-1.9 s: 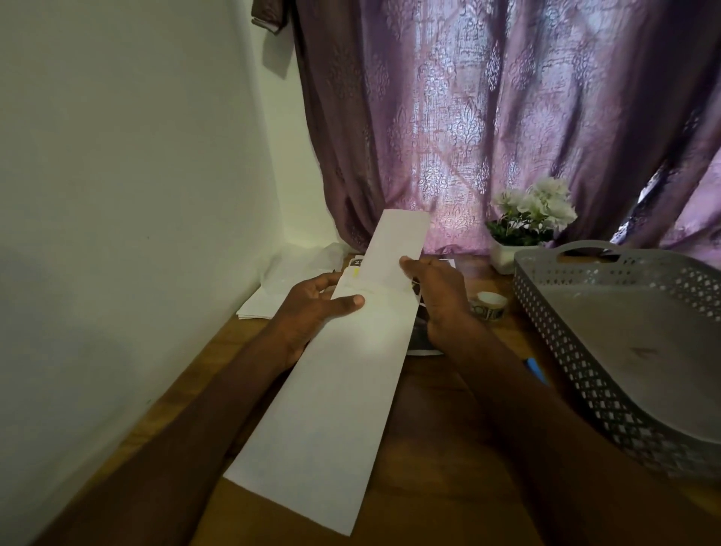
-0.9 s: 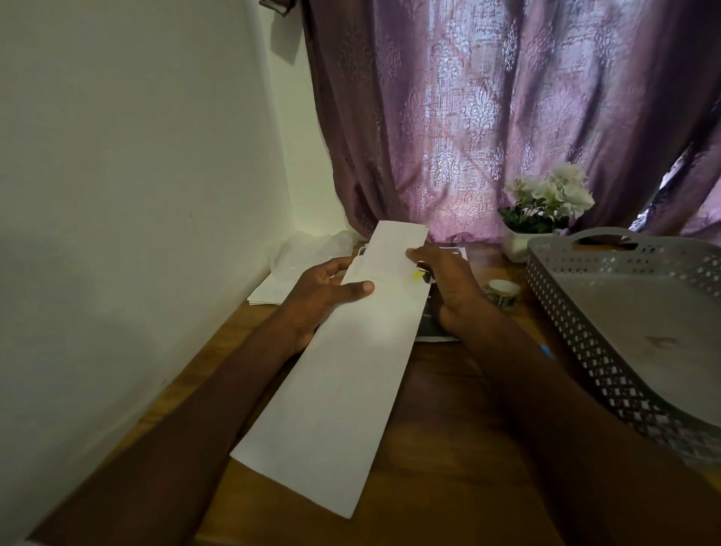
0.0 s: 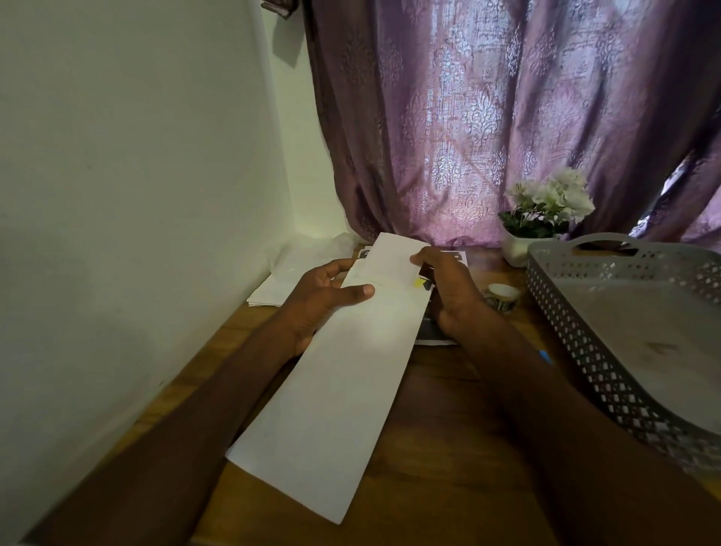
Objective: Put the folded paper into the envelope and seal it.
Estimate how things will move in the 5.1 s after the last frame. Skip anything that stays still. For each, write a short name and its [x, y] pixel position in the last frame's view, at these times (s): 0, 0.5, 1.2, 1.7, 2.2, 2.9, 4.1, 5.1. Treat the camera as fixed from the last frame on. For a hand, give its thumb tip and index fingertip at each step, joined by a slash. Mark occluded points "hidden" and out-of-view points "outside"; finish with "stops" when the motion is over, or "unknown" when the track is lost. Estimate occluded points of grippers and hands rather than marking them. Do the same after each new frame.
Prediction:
left hand: [376, 287]/[366, 265] [377, 284]/[364, 264] [370, 280]/[372, 279] stops

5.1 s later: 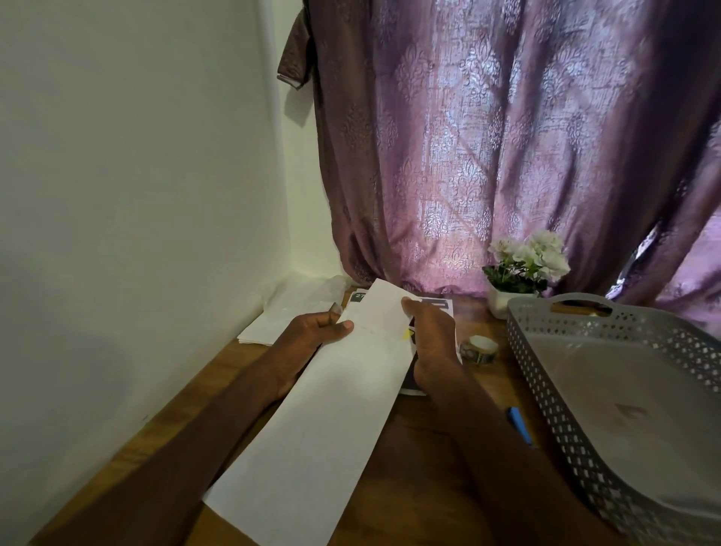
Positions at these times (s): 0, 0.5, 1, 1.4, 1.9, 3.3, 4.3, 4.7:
folded white paper: [384, 307] [382, 306] [384, 306] [381, 307] [380, 305] [372, 313] [375, 324] hidden
right hand: [400, 304]/[401, 304] [402, 309]/[402, 308] [405, 307]/[407, 306] [400, 309]/[401, 308] [396, 309]/[396, 311] [382, 317]/[379, 308] [393, 319]/[385, 308] [374, 313]/[378, 322]

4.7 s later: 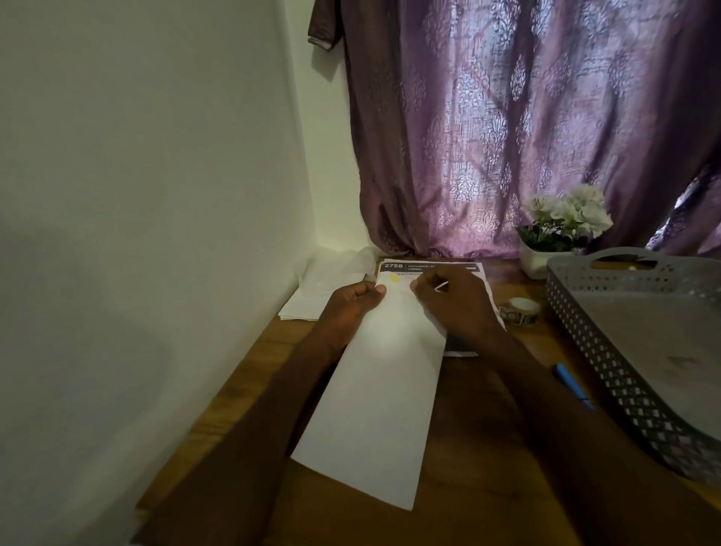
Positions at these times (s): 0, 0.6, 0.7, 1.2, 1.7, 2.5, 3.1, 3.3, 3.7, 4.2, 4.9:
long white envelope: [384, 374] [379, 378] [378, 377] [374, 374] [377, 374] [384, 373] [381, 377] [390, 372] [388, 375] [412, 333] [369, 435]
left hand: [383, 289]/[390, 297] [384, 288]/[391, 296] [385, 287]/[392, 295] [382, 287]/[389, 292] [368, 297]/[373, 282] [374, 287]/[365, 271] [371, 284]/[368, 271] [363, 282]/[363, 269] [371, 282]/[370, 291] [306, 285]/[302, 282] [305, 390]/[309, 362]
right hand: [414, 281]/[418, 290] [407, 275]/[428, 301] [403, 284]/[418, 300] [403, 280]/[417, 305] [412, 290]/[412, 277] [424, 283]/[424, 273] [400, 293]/[400, 277] [412, 288]/[411, 276] [398, 285]/[396, 276] [446, 305]/[443, 290] [409, 437]/[408, 426]

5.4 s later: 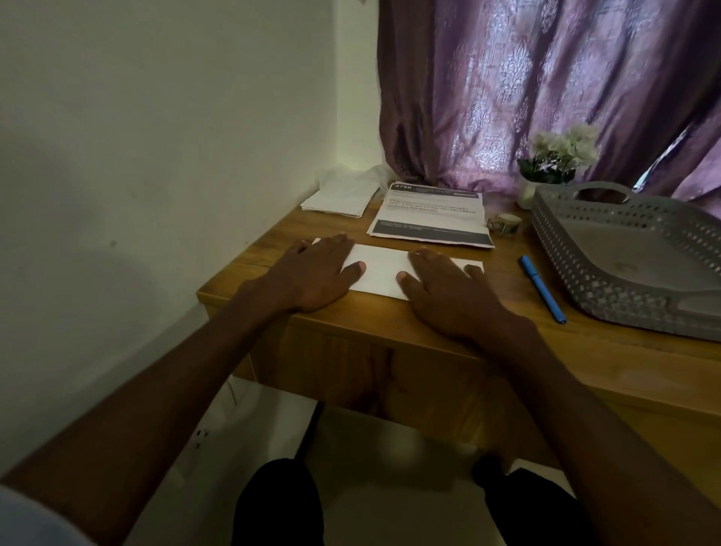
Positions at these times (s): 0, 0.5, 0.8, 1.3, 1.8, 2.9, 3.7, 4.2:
long white envelope: [389, 271] [389, 271] [389, 271] [390, 270] [388, 248] [393, 276] stops
small roll of stamps: [506, 224] [506, 224] [506, 224] [506, 224] [506, 224] hidden [423, 175] [420, 184]
left hand: [361, 263]/[352, 237] [360, 260]/[343, 222] [354, 246]/[338, 216] [343, 252]/[312, 242] [317, 233]/[311, 205] [386, 207]/[380, 205] [432, 179]/[421, 160] [415, 176]/[412, 174]
right hand: [403, 274]/[411, 250] [425, 275]/[459, 257] [424, 276]/[445, 252] [421, 278]/[442, 261] [432, 262]/[438, 225] [496, 214]/[500, 193] [432, 185]/[431, 180] [435, 190]/[425, 186]

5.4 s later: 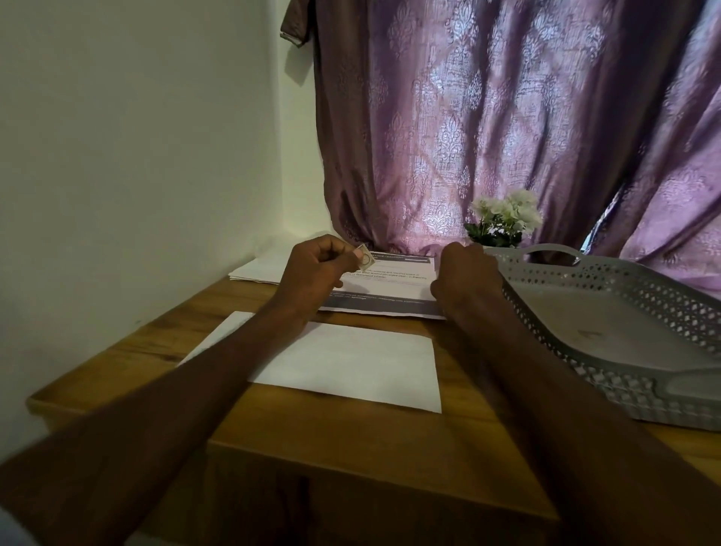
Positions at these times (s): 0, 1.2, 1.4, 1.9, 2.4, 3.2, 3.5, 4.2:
small postage stamp: [364, 257] [368, 262] [377, 256] [398, 264] [412, 350] [420, 386] [415, 385] hidden
left hand: [357, 250]/[357, 254] [363, 254]/[347, 267] [372, 267]/[356, 273] [390, 317]/[372, 319] [406, 345]/[400, 336] [405, 356]/[403, 338] [407, 357]/[405, 338] [411, 353]/[408, 336]
right hand: [441, 278]/[446, 266] [366, 259]/[372, 265] [378, 258]/[380, 262] [393, 270]/[399, 254] [414, 343]/[416, 340] [408, 386]/[421, 383] [406, 390]/[416, 389] [405, 388]/[422, 361]

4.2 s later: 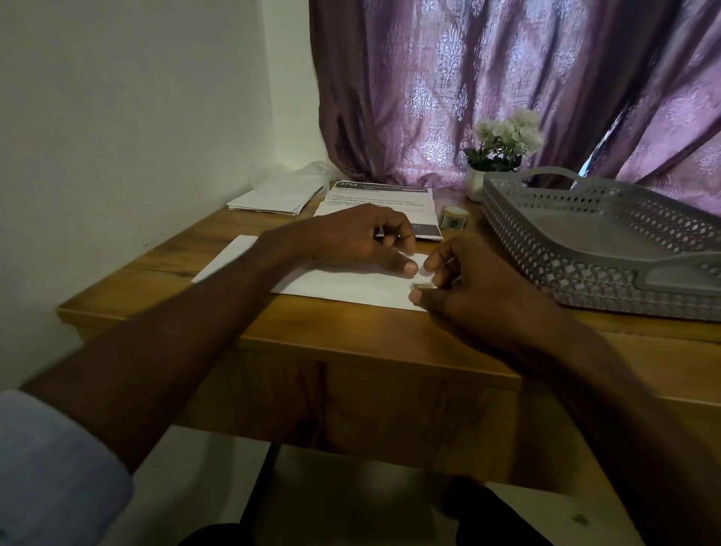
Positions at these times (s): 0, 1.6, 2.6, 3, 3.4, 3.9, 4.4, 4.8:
left hand: [413, 266]/[410, 252] [418, 280]/[419, 269] [413, 279]/[418, 261] [412, 284]/[416, 263] [407, 275]/[411, 260] [418, 285]/[419, 253] [412, 274]/[416, 262] [413, 274]/[417, 262]
right hand: [409, 293]/[424, 269] [413, 300]/[432, 279] [432, 284]/[436, 271] [411, 285]/[429, 271] [413, 299]/[420, 282] [439, 281]/[440, 275] [409, 283]/[429, 278] [424, 279]/[430, 275]

